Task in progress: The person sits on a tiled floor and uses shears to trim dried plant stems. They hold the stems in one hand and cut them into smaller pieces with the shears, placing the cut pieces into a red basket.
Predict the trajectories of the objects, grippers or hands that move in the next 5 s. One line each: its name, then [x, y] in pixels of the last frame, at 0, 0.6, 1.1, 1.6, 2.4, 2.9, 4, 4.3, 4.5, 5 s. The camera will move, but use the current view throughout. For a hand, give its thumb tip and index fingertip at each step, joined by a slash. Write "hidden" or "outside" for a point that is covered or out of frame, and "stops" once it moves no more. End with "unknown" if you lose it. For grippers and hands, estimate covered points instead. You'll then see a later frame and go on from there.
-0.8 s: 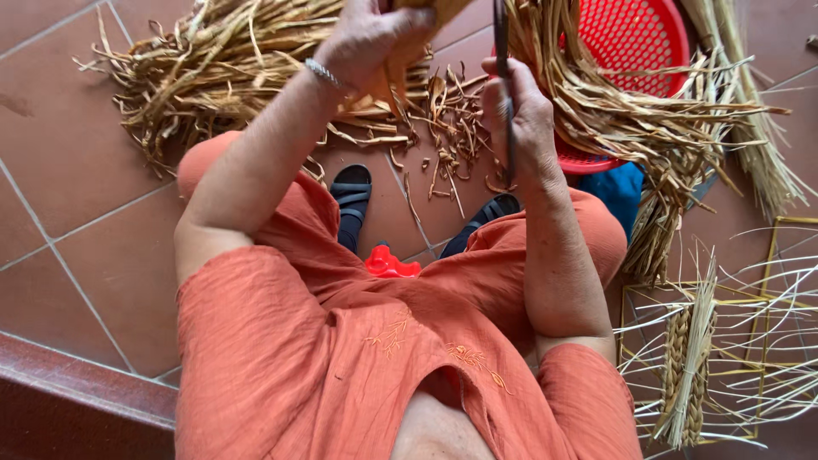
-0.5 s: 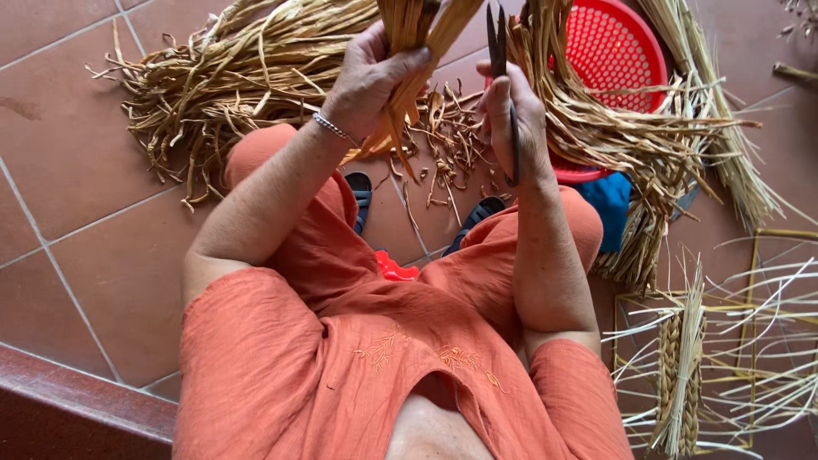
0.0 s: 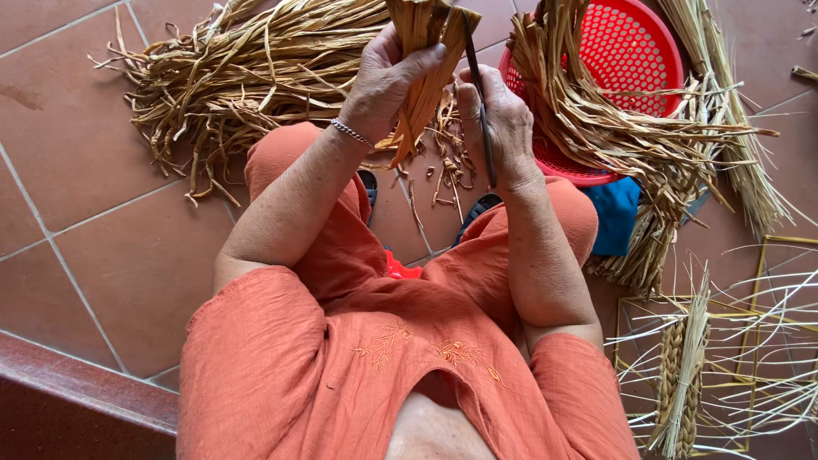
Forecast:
black metal shears: [478, 92] [463, 96] [460, 98] [460, 95] [506, 81] [510, 87] [513, 83] [462, 89] [458, 90] [448, 95]
handful of dried plant stems: [421, 61] [414, 69] [412, 72] [416, 76] [422, 84] [427, 97] [415, 89] [404, 85] [400, 88] [398, 91]
left hand: [434, 54]/[436, 36] [428, 51]/[436, 43] [431, 53]/[441, 41] [436, 63]/[447, 48] [445, 83]/[448, 71] [441, 79]/[456, 75] [445, 76]/[450, 74] [423, 54]/[432, 53] [421, 52]/[427, 53] [421, 56]/[424, 57]
right hand: [465, 86]/[468, 75] [459, 94]/[449, 89] [458, 102]/[445, 79] [461, 108]/[452, 71] [513, 71]/[478, 76] [484, 71]/[486, 80] [492, 69]/[485, 74] [462, 85]/[441, 86] [459, 87]/[438, 82] [462, 88]/[428, 94]

